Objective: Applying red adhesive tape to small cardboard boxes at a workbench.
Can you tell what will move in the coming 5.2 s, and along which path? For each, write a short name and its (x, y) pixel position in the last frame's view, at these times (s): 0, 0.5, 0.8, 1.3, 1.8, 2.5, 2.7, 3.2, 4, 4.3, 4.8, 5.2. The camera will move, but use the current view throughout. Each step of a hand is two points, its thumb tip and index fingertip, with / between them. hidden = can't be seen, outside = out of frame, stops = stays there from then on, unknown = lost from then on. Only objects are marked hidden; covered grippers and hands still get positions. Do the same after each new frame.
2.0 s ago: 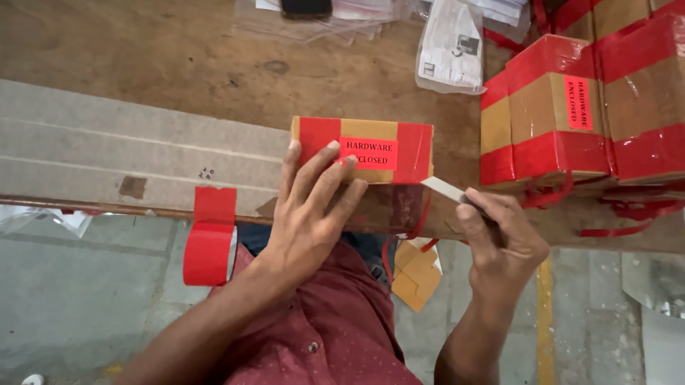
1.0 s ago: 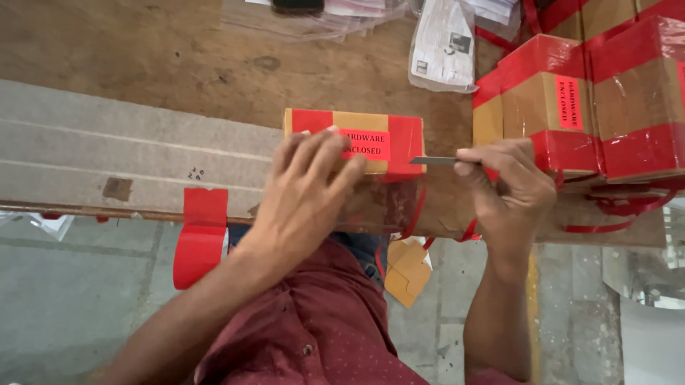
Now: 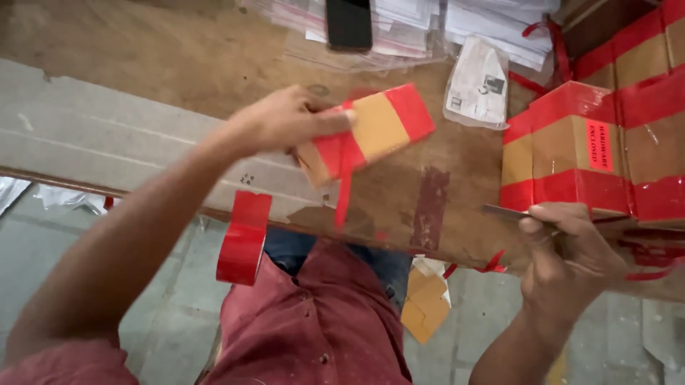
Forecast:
small cardboard box with red tape bands: (362, 133) (353, 127) (353, 123) (352, 126) (351, 127) (352, 127) (352, 129) (354, 127) (351, 125) stops
thin metal cutter blade: (512, 214) (466, 162) (420, 136) (409, 136) (410, 138) (405, 141) (405, 141) (409, 139) (409, 137) (405, 139) stops
left hand: (347, 127)/(343, 120) (357, 172)/(378, 131) (347, 178)/(373, 146) (352, 176)/(372, 151) (352, 169)/(374, 145) stops
right hand: (523, 215)/(536, 214) (491, 165)/(490, 162) (452, 127)/(451, 121) (444, 124)/(430, 110) (438, 125)/(427, 117) (439, 128)/(426, 120) (439, 125)/(426, 119) (446, 120)/(435, 118) (450, 126)/(443, 122) (441, 137)/(431, 127) (437, 137)/(429, 123) (446, 124)/(435, 124)

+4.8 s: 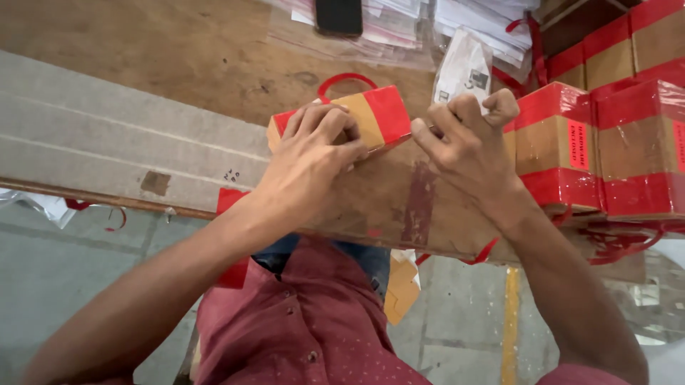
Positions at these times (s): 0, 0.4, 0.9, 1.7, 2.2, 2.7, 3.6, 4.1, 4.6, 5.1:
small cardboard box with red tape bands: (340, 127) (339, 130) (334, 130) (328, 135) (334, 139) (328, 140) (330, 141) stops
thin metal cutter blade: (396, 143) (395, 147) (393, 146) (392, 146) (392, 147) (308, 179) (304, 182) hidden hidden hidden
left hand: (347, 171)/(365, 152) (345, 173)/(365, 154) (342, 171)/(364, 152) (320, 182)/(321, 113) (305, 187)/(282, 104) (303, 189)/(277, 107) (305, 188)/(277, 108) (301, 194)/(279, 110) stops
right hand: (426, 142)/(419, 128) (434, 130)/(425, 130) (432, 125)/(423, 131) (401, 141)/(390, 143) (410, 156)/(401, 133) (345, 193)/(323, 163) (338, 171)/(321, 165) (351, 165)/(341, 163) (373, 160)/(366, 155) (368, 160)/(356, 159)

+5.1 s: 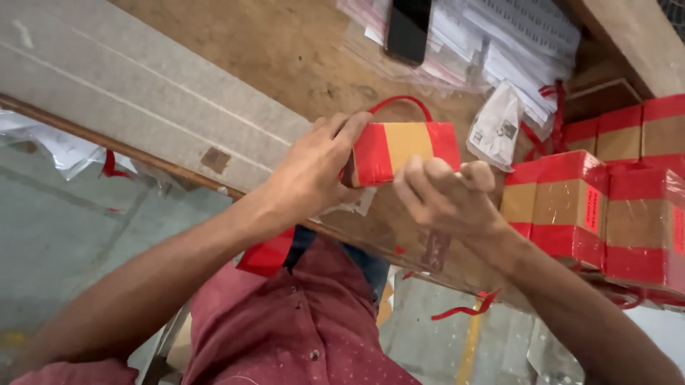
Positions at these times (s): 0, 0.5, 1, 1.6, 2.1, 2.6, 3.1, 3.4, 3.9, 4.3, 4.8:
small cardboard box with red tape bands: (402, 153) (398, 151) (401, 150) (403, 152) (412, 138) (402, 140) (401, 138) (408, 138) (413, 141) (419, 139) (419, 138)
left hand: (357, 192)/(366, 112) (357, 194)/(364, 115) (355, 195)/(362, 114) (354, 185)/(371, 110) (373, 199)/(403, 166) (377, 196)/(394, 165) (373, 194)/(394, 166) (368, 192)/(401, 164) (366, 204)/(403, 174) (382, 168)/(392, 152) (367, 177)/(378, 152)
right hand: (423, 176)/(414, 173) (401, 172)/(399, 178) (381, 178)/(386, 186) (471, 205)/(470, 190) (443, 173)/(431, 137) (428, 175)/(405, 116) (422, 185)/(406, 111) (446, 164)/(413, 118) (440, 183)/(399, 143) (438, 179)/(410, 148) (435, 179)/(430, 108)

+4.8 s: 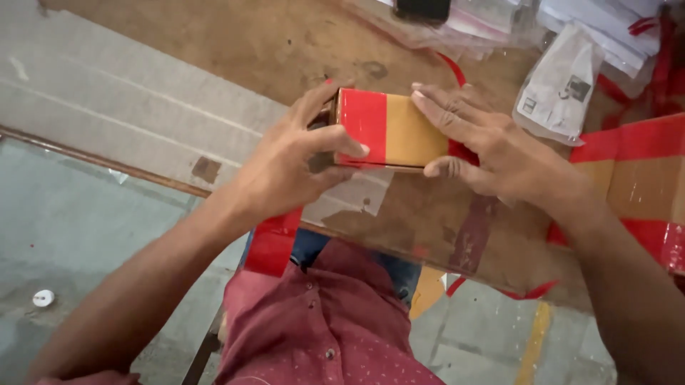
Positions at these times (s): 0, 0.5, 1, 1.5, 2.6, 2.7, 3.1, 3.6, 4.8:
small cardboard box with red tape bands: (402, 130) (402, 131) (376, 138) (376, 138) (376, 138) (376, 138) (376, 138) (376, 138) (374, 118)
roll of red tape: (270, 251) (270, 251) (266, 246) (271, 261) (310, 298) (306, 299) (323, 280) (345, 213) (341, 204)
left hand: (349, 177)/(356, 150) (348, 176)/(363, 133) (261, 235)/(233, 215) (278, 210)/(289, 225) (313, 300)/(320, 278) (314, 295)/(323, 271) (342, 291)/(342, 236) (359, 207)/(348, 184) (358, 192)/(347, 186)
right hand: (428, 178)/(416, 92) (417, 176)/(422, 102) (311, 261)/(311, 239) (327, 258)/(323, 240) (328, 327)/(310, 255) (320, 323)/(306, 255) (338, 220)/(337, 204) (356, 137)/(356, 124) (327, 122)/(346, 61)

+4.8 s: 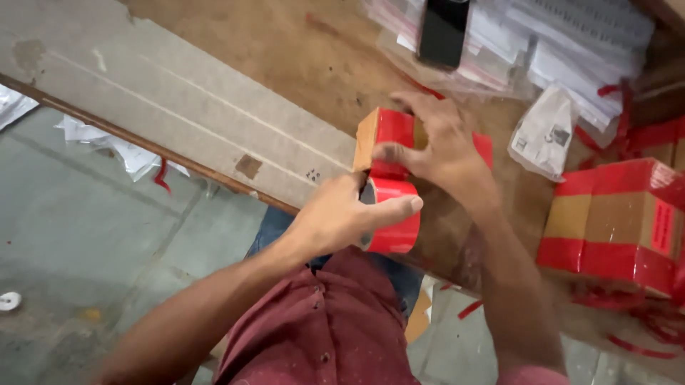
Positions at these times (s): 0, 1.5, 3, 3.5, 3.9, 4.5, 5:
small cardboard box with red tape bands: (422, 148) (440, 164) (408, 142) (417, 142) (421, 140) (401, 153) (401, 153)
roll of red tape: (390, 216) (402, 223) (398, 220) (398, 215) (398, 215) (399, 221) (397, 228)
thin metal cutter blade: (488, 212) (488, 212) (488, 212) (488, 212) (463, 236) (507, 262) (423, 182)
left hand: (412, 204)/(389, 204) (370, 198)/(418, 144) (379, 208)/(395, 138) (364, 191)/(401, 168) (362, 193)/(396, 180) (356, 209)/(383, 194) (352, 217)/(372, 202)
right hand: (376, 150)/(394, 103) (386, 231)/(419, 191) (409, 232)/(404, 162) (457, 239)/(505, 193) (447, 276)/(482, 240) (512, 268)/(518, 260) (432, 195)/(441, 171)

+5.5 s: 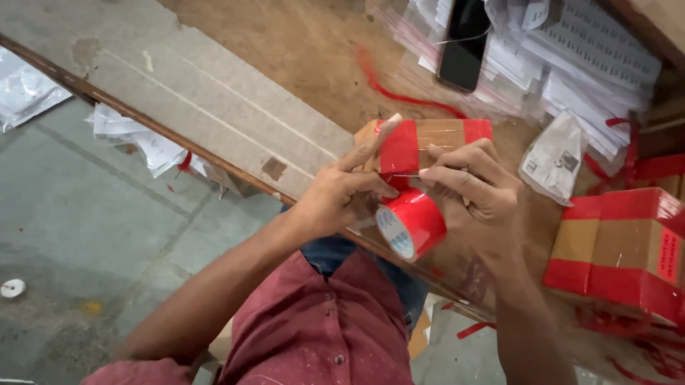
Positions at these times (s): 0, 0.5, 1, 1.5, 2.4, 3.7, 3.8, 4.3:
small cardboard box with red tape bands: (424, 149) (424, 149) (424, 149) (424, 149) (404, 155) (403, 161) stops
roll of red tape: (410, 225) (412, 227) (406, 239) (402, 245) (406, 266) (442, 267) (442, 268) (461, 268)
thin metal cutter blade: (410, 175) (402, 177) (404, 177) (440, 176) hidden (499, 200) stops
left hand: (371, 209)/(392, 193) (374, 207)/(396, 194) (369, 221)/(385, 207) (355, 215)/(383, 214) (361, 228)/(397, 236) (448, 273)/(473, 216) (450, 263)/(462, 203) (458, 242)/(455, 225)
right hand: (423, 180)/(424, 170) (429, 183)/(415, 173) (436, 174)/(427, 165) (452, 187)/(452, 177) (459, 184)/(467, 143) (454, 245)/(457, 238) (456, 243)/(457, 238) (434, 292)/(508, 249)

